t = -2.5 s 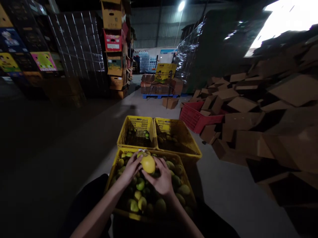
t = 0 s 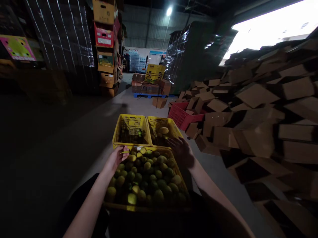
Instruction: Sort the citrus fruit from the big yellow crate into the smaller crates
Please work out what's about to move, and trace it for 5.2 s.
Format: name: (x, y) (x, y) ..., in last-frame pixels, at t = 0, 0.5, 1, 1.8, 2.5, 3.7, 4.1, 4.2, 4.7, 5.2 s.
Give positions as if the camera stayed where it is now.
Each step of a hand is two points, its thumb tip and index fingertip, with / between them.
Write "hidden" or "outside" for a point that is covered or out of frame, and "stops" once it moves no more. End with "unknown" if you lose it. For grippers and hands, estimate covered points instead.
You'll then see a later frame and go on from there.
small yellow-green lemon: hidden hidden hidden hidden (121, 156) (115, 158) (126, 156) (128, 155) (148, 145) (150, 149)
large oval yellow lemon: hidden hidden hidden hidden hidden hidden (151, 155) (152, 153) (160, 150) (163, 150)
left hand: (123, 148)/(126, 146) (130, 165)/(130, 163) (126, 173)/(122, 172) (140, 175)/(141, 179) (119, 152)/(125, 150) (113, 155)/(118, 152) (123, 151)/(130, 153) (124, 148)/(133, 153) (148, 143)/(147, 143) (154, 158)/(149, 143)
right hand: (178, 140)/(178, 139) (181, 152)/(176, 152) (162, 192)/(159, 187) (151, 195)/(145, 183) (150, 159)/(153, 163) unknown

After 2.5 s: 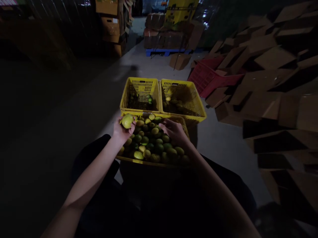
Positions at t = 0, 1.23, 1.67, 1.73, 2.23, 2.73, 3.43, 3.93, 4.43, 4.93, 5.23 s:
small yellow-green lemon: (128, 121) (122, 123) (133, 121) (135, 120) (157, 109) (159, 113) (156, 123) (155, 120) (152, 115) (150, 116) (148, 119)
large oval yellow lemon: hidden hidden (161, 121) (162, 119) (172, 116) (176, 115) (170, 122) (170, 116) (167, 116) (163, 116) (162, 119)
left hand: (125, 117)/(131, 115) (119, 120)/(125, 117) (129, 116)/(137, 118) (131, 113)/(140, 118) (157, 107)/(156, 107) (163, 123)/(159, 107) (155, 116)/(157, 123) (157, 124)/(155, 117) (148, 117)/(147, 113) (148, 113)/(149, 115) (156, 118)/(154, 116)

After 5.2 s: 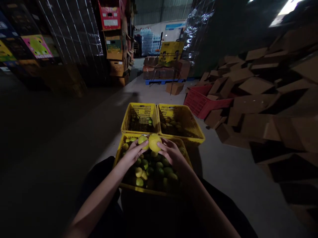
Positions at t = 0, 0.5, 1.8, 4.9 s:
left hand: (150, 141)/(149, 139) (139, 133)/(149, 143) (145, 145)/(142, 134) (129, 161)/(129, 157)
right hand: (156, 145)/(154, 139) (161, 136)/(150, 141) (152, 146)/(155, 135) unknown

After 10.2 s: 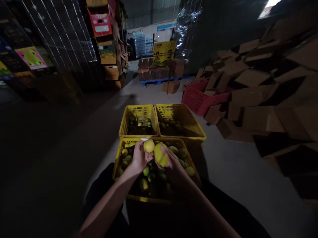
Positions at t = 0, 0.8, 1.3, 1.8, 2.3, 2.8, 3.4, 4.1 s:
small yellow lemon: (149, 145) (154, 152) (153, 149) (147, 149) (150, 151) (149, 151) (146, 145) (146, 145)
left hand: (144, 139)/(149, 143) (151, 156)/(152, 144) (149, 148)/(150, 144) (144, 146)/(152, 146) (147, 143)/(157, 150) (148, 144)/(152, 152) (152, 152)/(144, 141) (146, 144)/(146, 142)
right hand: (160, 147)/(157, 152) (170, 145)/(166, 144) unknown

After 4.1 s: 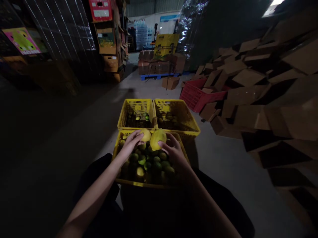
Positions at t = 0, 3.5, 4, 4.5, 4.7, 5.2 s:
small yellow lemon: (145, 135) (135, 113) stops
green oval citrus fruit: hidden hidden (145, 160) (138, 151) (132, 148) (131, 148)
left hand: (145, 134)/(145, 132) (134, 165)/(134, 163) (142, 146)/(152, 148) (135, 144)/(139, 145) (129, 143)/(130, 143) (127, 142)/(128, 143)
right hand: (158, 143)/(160, 135) (163, 146)/(165, 141) (157, 137)/(155, 133) (171, 148)/(170, 145) (164, 147)/(163, 144) (163, 144)/(162, 142)

